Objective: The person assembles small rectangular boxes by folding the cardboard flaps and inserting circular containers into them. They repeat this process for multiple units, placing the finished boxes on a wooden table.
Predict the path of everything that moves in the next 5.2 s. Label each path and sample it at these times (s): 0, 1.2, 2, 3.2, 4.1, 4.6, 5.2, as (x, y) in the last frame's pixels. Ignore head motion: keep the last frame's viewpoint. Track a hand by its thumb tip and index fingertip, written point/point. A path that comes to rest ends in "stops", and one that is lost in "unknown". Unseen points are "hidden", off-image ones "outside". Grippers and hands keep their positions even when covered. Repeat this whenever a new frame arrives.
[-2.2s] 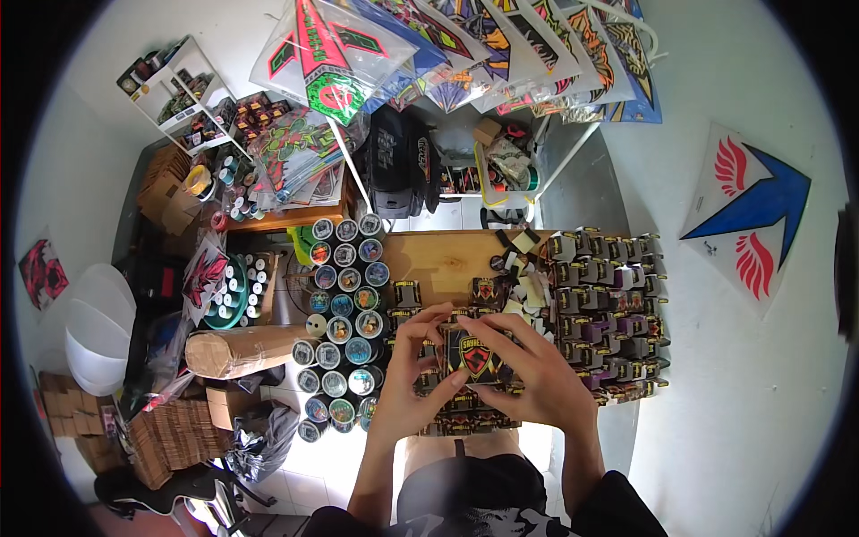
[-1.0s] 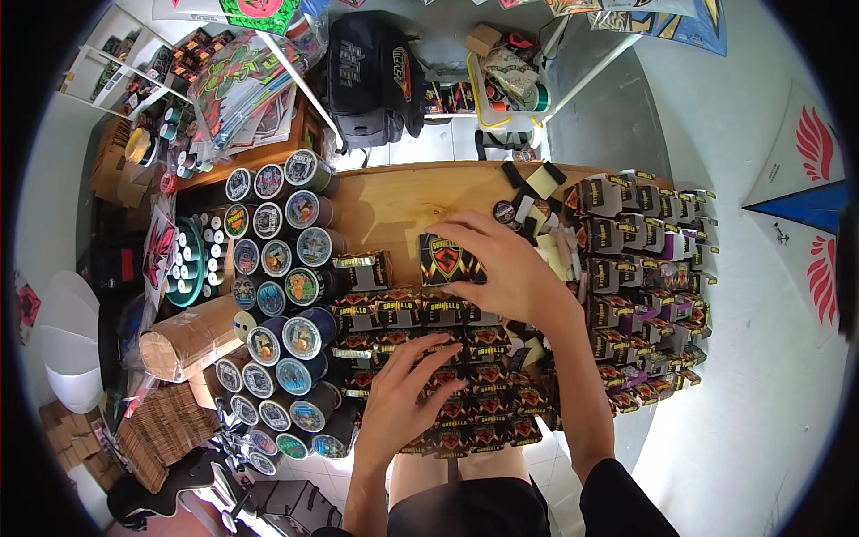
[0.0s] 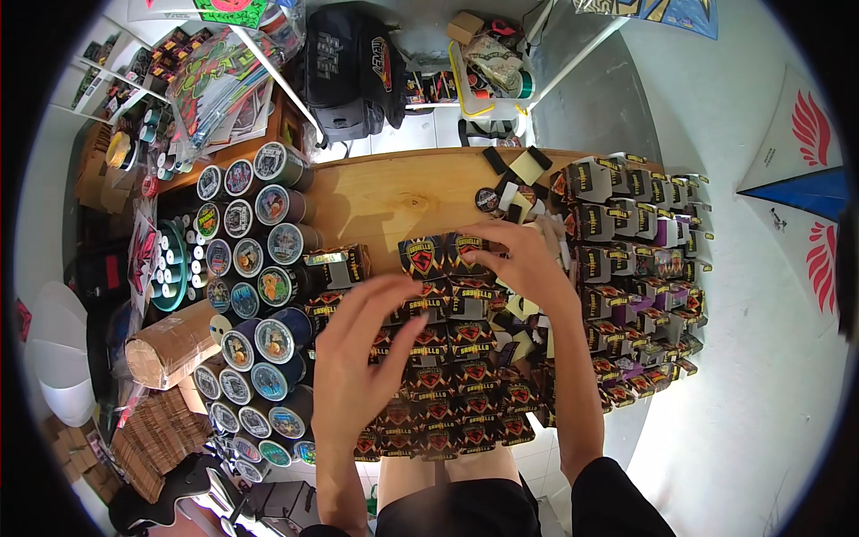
open black printed box with white interior: (337, 267) (337, 267) (409, 284) outside outside outside outside
left hand: (413, 319)/(412, 288) (356, 301)/(343, 271) (394, 340)/(355, 259) outside outside outside outside
right hand: (468, 257)/(461, 231) (378, 266)/(362, 230) (449, 235)/(431, 202) unknown

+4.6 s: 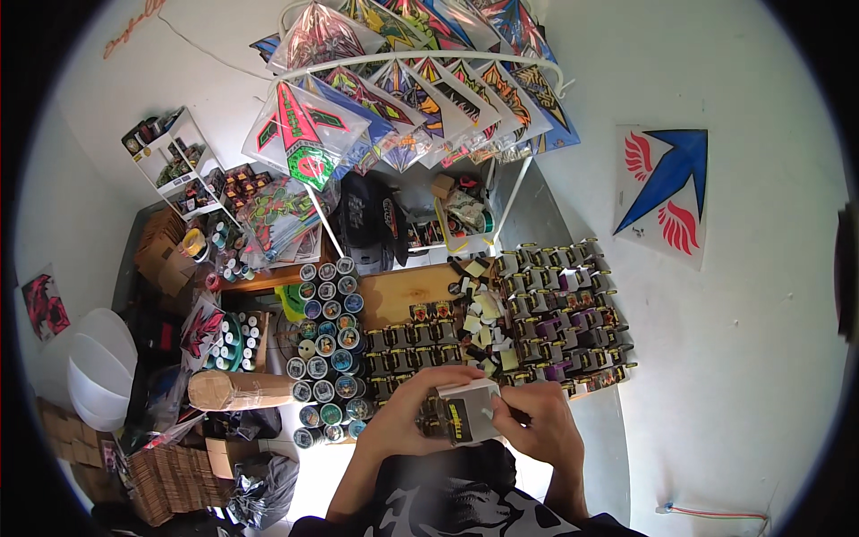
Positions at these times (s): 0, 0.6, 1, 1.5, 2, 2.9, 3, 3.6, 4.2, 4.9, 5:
open black printed box with white interior: (462, 413) (457, 425) (468, 425) (468, 411) (467, 402) (475, 388) (471, 383) (513, 420) (565, 462) (577, 474) (577, 466)
left hand: (469, 442)/(468, 374) (467, 456)/(480, 361) (473, 449)/(483, 367) (475, 437)/(483, 358) (483, 421)/(470, 339) (483, 410)/(485, 336) (479, 403)/(480, 329) (512, 444)/(514, 362) (554, 486)/(569, 406) (566, 490)/(575, 410) (563, 487)/(571, 412)
right hand: (493, 403)/(512, 414) (485, 415)/(506, 423) (490, 403)/(513, 414) (493, 404)/(516, 409) (463, 412)/(474, 413) (464, 398)/(469, 398) (469, 403)/(474, 402) (533, 400)/(535, 373) (567, 441)/(569, 424) (577, 445)/(581, 436) (576, 441)/(580, 431)

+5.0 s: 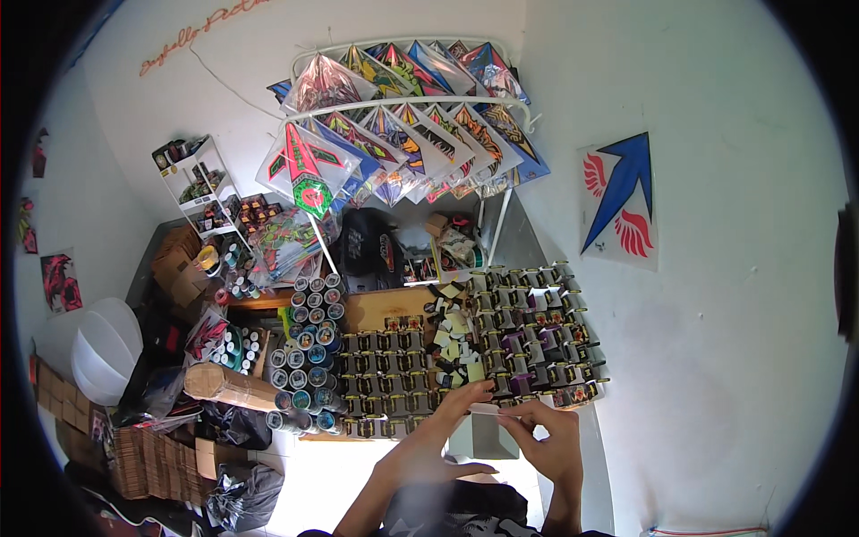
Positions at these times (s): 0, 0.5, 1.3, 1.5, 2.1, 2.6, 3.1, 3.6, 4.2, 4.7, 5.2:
open black printed box with white interior: (486, 434) (481, 437) (470, 435) (450, 422) (419, 390) (415, 390) (420, 386) (428, 379) (433, 366) (428, 363) (427, 360)
red sticker with pale yellow backing: hidden hidden hidden hidden hidden hidden hidden (457, 350) (456, 334) (439, 329) (434, 335)
left hand: (487, 469)/(487, 384) (502, 468)/(477, 377) (498, 456)/(461, 385) (478, 442)/(451, 391) (441, 406)/(420, 364) (436, 401)/(412, 371) (438, 398)/(417, 370) (443, 391)/(426, 362) (449, 376)/(429, 350) (444, 374)/(424, 345) (444, 371)/(424, 341)
right hand: (501, 421)/(504, 411) (493, 422)/(498, 419) (478, 414)/(486, 412) (464, 400)/(466, 396) (460, 367)/(458, 349) (463, 357)/(461, 344) (459, 361)/(462, 356) (457, 357)/(461, 341) (450, 343)/(456, 338) (445, 336)/(439, 325) (434, 335)/(432, 322)

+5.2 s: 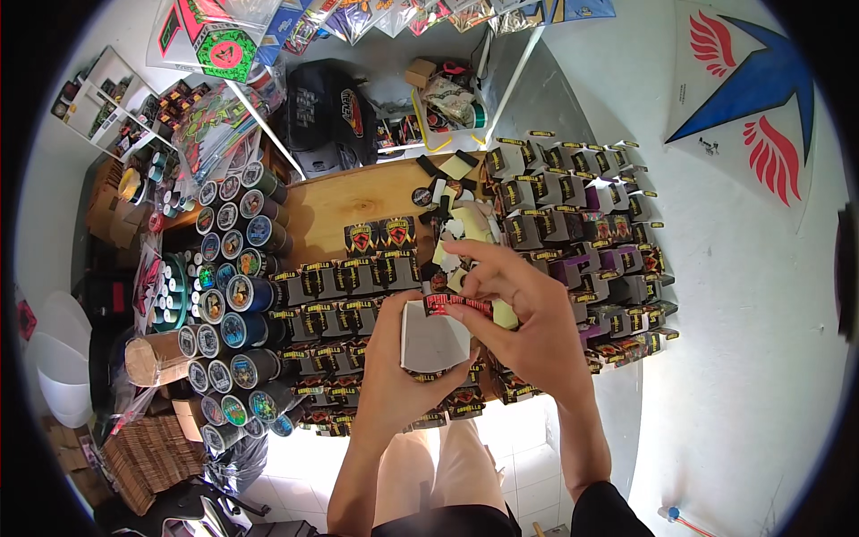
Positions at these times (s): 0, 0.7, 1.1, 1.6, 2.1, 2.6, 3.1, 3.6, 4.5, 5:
open black printed box with white interior: (435, 337) (437, 335) (432, 338) (438, 349) (443, 359) (440, 353) (455, 372) (455, 362) (433, 342) (422, 333)
red sticker with pale yellow backing: (456, 306) (432, 303) (425, 326) hidden hidden hidden hidden hidden (433, 326) (422, 316)
left hand: (469, 358)/(426, 297) (472, 356)/(429, 298) (466, 359)/(423, 299) (470, 376)/(432, 309) (478, 389)/(440, 320) (474, 379)/(435, 314) (485, 396)/(454, 325) (481, 386)/(452, 320) (465, 364)/(431, 312) (455, 353)/(419, 300)
right hand: (455, 306)/(449, 273) (446, 310)/(449, 298) (446, 322)/(436, 308) (462, 320)/(434, 272) (454, 334)/(409, 270) (456, 336)/(419, 259) (461, 348)/(414, 275) (462, 350)/(426, 273) (489, 279)/(492, 268) (473, 290)/(473, 277)

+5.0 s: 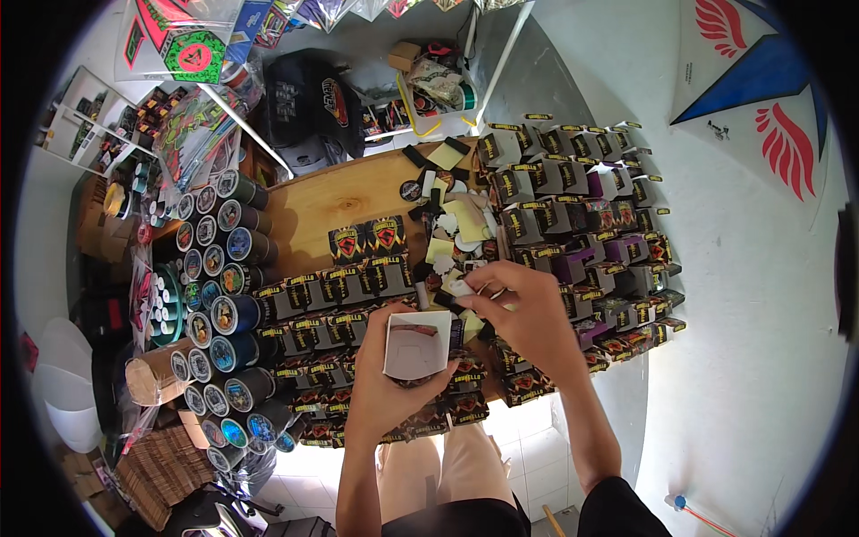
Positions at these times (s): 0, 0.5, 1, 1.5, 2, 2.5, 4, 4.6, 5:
open black printed box with white interior: (417, 346) (414, 344) (409, 359) (428, 370) (431, 369) (420, 356) (426, 336) (433, 394) (438, 521)
red sticker with pale yellow backing: (416, 328) (402, 324) (403, 340) (407, 339) (410, 338) (414, 338) (420, 318) (427, 374) (426, 504)
small white-backed sticker: (459, 289) (404, 334) hidden hidden hidden hidden hidden hidden hidden
round black keychain with white back: hidden hidden hidden hidden hidden hidden (461, 251) (487, 338) outside
left hand: (454, 365)/(412, 311) (450, 370)/(405, 304) (447, 383)/(403, 317) (464, 395)/(424, 329) (464, 395)/(425, 331) (451, 373)/(412, 323) (462, 355)/(423, 302) (474, 417)/(430, 354) outside/(436, 485)
right hand: (470, 297)/(470, 282) (441, 356)/(431, 338) (420, 348)/(382, 292) (441, 341)/(386, 293) (437, 341)/(394, 292) (447, 322)/(434, 261) (460, 258)/(456, 252) (489, 348)/(475, 320) outside/(483, 527)

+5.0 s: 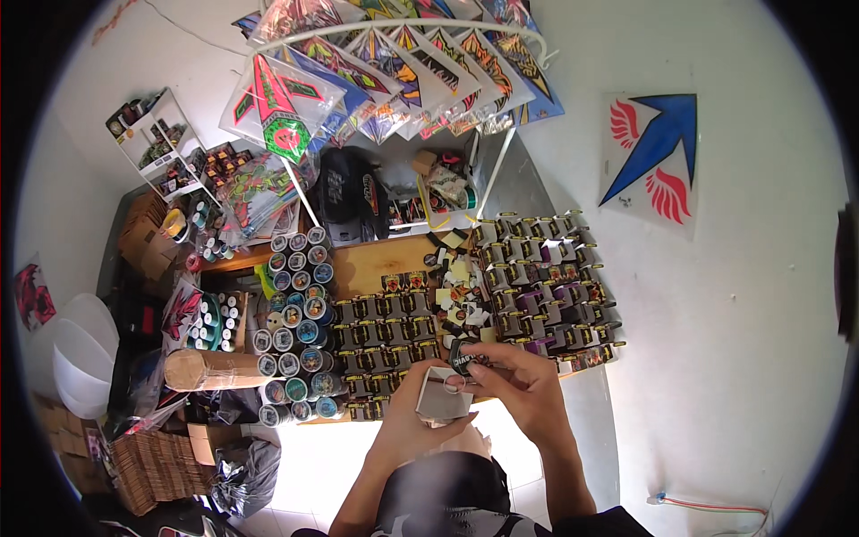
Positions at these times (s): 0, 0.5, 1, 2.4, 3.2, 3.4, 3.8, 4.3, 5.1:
open black printed box with white interior: (444, 396) (448, 439) (455, 445) (455, 422) (430, 430) (427, 431) (430, 433) (417, 437) (452, 520)
red sticker with pale yellow backing: (439, 381) hidden hidden (449, 400) hidden hidden hidden hidden (463, 501)
round black keychain with white back: (464, 356) (463, 416) (470, 452) (495, 433) (425, 443) (419, 442) (423, 435) (405, 451) (446, 526)
left hand: (471, 418)/(445, 368) (477, 461)/(451, 406) (484, 471)/(462, 414) (482, 446)/(456, 390) (460, 457)/(427, 391) (461, 456)/(430, 392) (464, 460)/(439, 395) (455, 461)/(420, 397) outside/(459, 490)
right hand: (472, 375)/(466, 342) (466, 445)/(457, 416) (477, 454)/(464, 430) (495, 443)/(489, 413) (446, 451)/(438, 445) (439, 444)/(426, 439) (444, 442)/(432, 433) (407, 471)/(421, 448) (512, 505)/(448, 465)

